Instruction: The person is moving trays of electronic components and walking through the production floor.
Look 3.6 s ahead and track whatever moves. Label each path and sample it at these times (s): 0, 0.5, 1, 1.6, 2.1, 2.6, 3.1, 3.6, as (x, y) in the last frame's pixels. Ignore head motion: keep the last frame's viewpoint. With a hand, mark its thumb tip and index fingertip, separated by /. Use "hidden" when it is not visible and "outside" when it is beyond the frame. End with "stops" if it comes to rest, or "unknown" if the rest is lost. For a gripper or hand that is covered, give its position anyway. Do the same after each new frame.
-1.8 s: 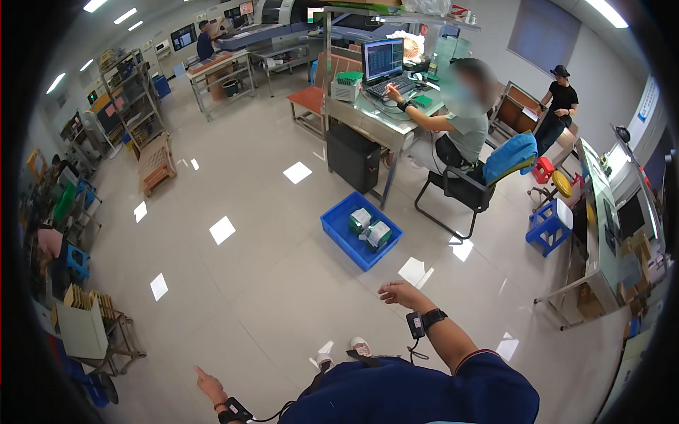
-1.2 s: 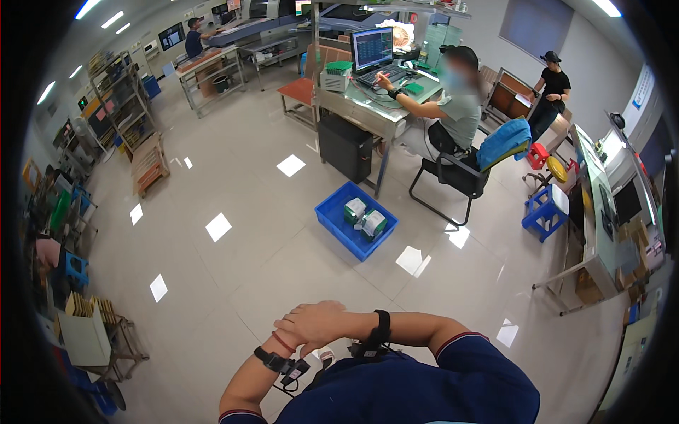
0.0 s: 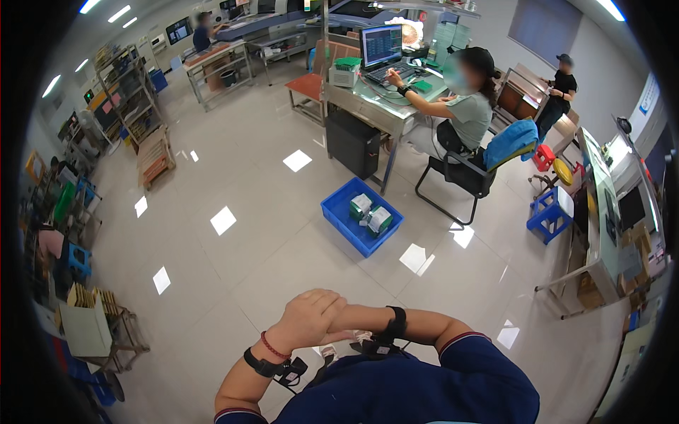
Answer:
left hand: (351, 335)/(345, 303) (349, 357)/(349, 315) (343, 341)/(360, 310) (211, 306)/(223, 301) (189, 339)/(207, 349) (196, 324)/(210, 335) (231, 305)/(236, 300) (234, 293)/(239, 293)
right hand: (303, 319)/(296, 312) (322, 363)/(320, 354) (340, 383)/(337, 367) (412, 271)/(409, 279) (426, 255)/(420, 264) (426, 255)/(421, 265) (439, 259)/(434, 271) (477, 259)/(468, 267)

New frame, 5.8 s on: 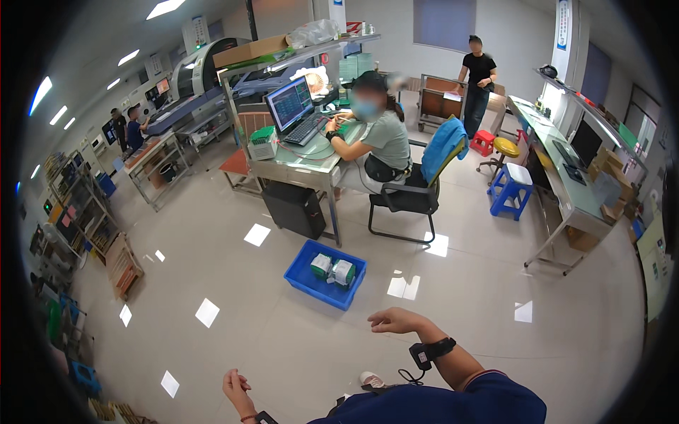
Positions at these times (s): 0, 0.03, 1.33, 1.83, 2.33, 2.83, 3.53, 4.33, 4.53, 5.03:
left hand: (233, 373)/(237, 371) (234, 372)/(238, 370) (233, 362)/(246, 375) (240, 392)/(246, 390) (250, 397)/(253, 398) (242, 406)/(247, 400) outside outside outside outside
right hand: (375, 330)/(371, 320) (376, 329)/(371, 319) (406, 313)/(403, 306) (386, 312)/(381, 305) (379, 310)/(375, 303) (364, 307)/(360, 302) (254, 320)/(247, 294) outside outside (146, 386)/(146, 388)

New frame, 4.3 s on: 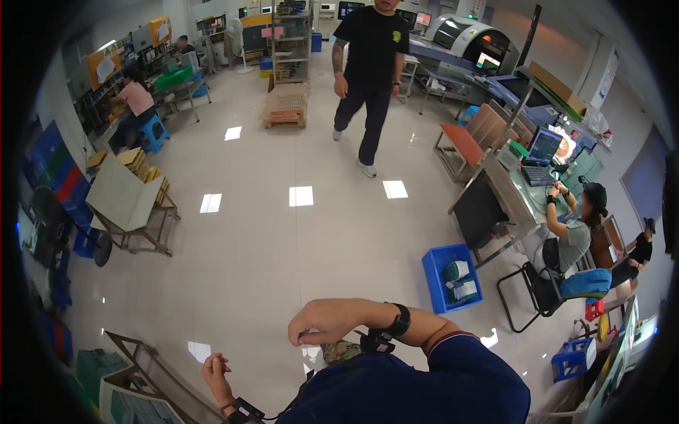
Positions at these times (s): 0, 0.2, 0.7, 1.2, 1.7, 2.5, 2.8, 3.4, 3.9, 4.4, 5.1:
A-frame cart with pale green panels: (125, 197) (125, 197) (125, 197) (125, 197) (125, 197) (125, 197) (125, 197) (125, 197) (125, 197) (125, 197) (107, 205)
left hand: (214, 357)/(220, 356) (204, 338)/(210, 337) (202, 281)/(206, 282) (216, 227)/(218, 227) (196, 248)/(200, 248) (152, 286)/(153, 285) (133, 276)/(134, 275) (100, 287)/(100, 286) (82, 260)/(81, 259) (85, 222)/(82, 219) (89, 226)/(92, 215)
right hand: (305, 341)/(304, 343) (295, 308)/(294, 309) (307, 226)/(304, 226) (369, 171)/(360, 152) (232, 185)/(245, 194) (148, 217)/(156, 219) (123, 195)/(126, 194) (46, 163)/(43, 153) (52, 210)/(50, 209) (92, 218)/(101, 216) (95, 215)/(105, 209)

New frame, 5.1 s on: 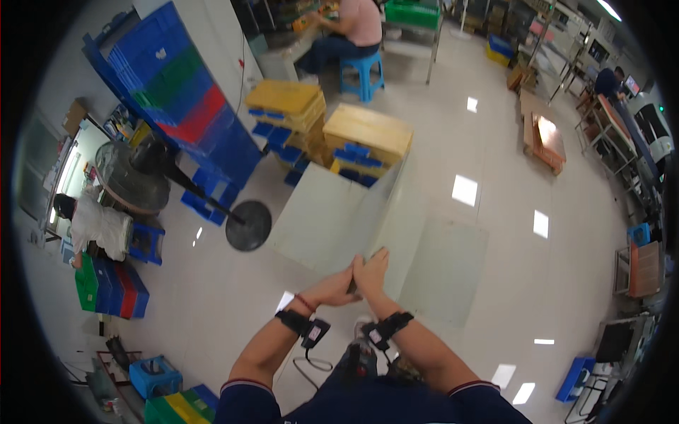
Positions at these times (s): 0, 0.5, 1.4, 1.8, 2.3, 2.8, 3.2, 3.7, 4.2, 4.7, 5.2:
A-frame cart with pale green panels: (382, 233) (415, 256) (505, 289) (502, 290) (513, 309) (526, 357) (527, 385) (521, 415) outside outside outside
left hand: (360, 299)/(360, 263) (395, 333)/(404, 309) (501, 274)/(523, 254) (532, 262)/(540, 254) (547, 286)/(551, 277) (544, 363)/(546, 352) (508, 388)/(510, 386) (491, 317)/(486, 310) (500, 289)/(491, 284) (546, 311)/(538, 307) (567, 316)/(562, 314)
right hand: (357, 257)/(385, 249) (405, 290)/(428, 279) (521, 340)/(537, 335) (504, 381)/(505, 380) (498, 392)/(496, 392) (522, 385)/(522, 385) (535, 413)/(523, 415) outside outside outside outside

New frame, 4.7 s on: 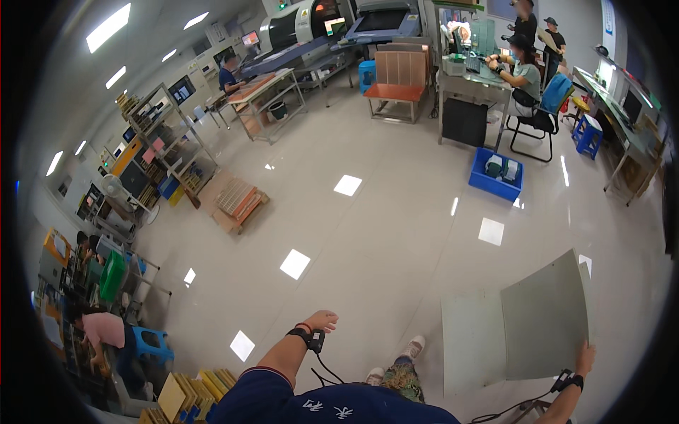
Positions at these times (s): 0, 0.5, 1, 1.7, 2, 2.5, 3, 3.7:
A-frame cart with pale green panels: (527, 323) (550, 328) (566, 318) (583, 307) (590, 293) (609, 285) (619, 272) (633, 259)
left hand: (337, 318)/(336, 318) (359, 280)/(357, 284) (399, 238)/(395, 242) (481, 199)/(475, 203) (502, 189)/(497, 193) (562, 140)/(564, 141) (618, 109)/(619, 109) (632, 106)/(634, 106)
right hand: (586, 342)/(591, 347) (586, 324)/(598, 319) (598, 297)/(614, 292) (608, 297)/(624, 296) (614, 282)/(627, 287) (623, 269)/(630, 281) (626, 277)/(632, 287) (635, 261)/(645, 266)

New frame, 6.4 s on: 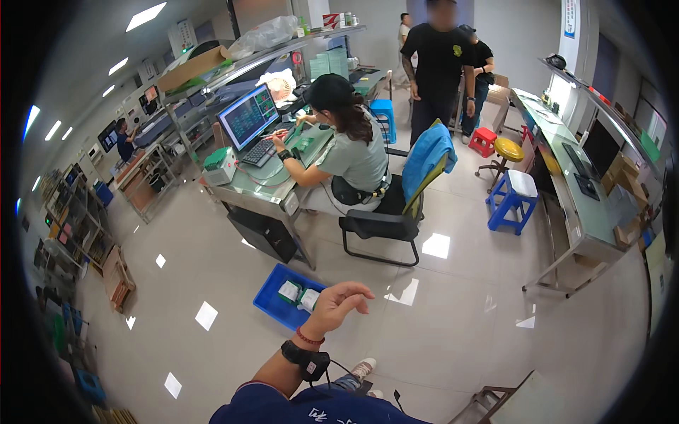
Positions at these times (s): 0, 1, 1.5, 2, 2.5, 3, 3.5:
A-frame cart with pale green panels: (522, 405) (528, 405) (517, 405) (517, 414) (515, 414) (523, 406) (532, 393)
left hand: (358, 299)/(367, 294) (363, 297)/(371, 278) (464, 393)/(473, 385) outside/(486, 421) outside/(500, 418) (463, 400)/(472, 390) (431, 361)/(439, 351)
right hand: outside outside outside outside outside outside (543, 420)/(543, 420)

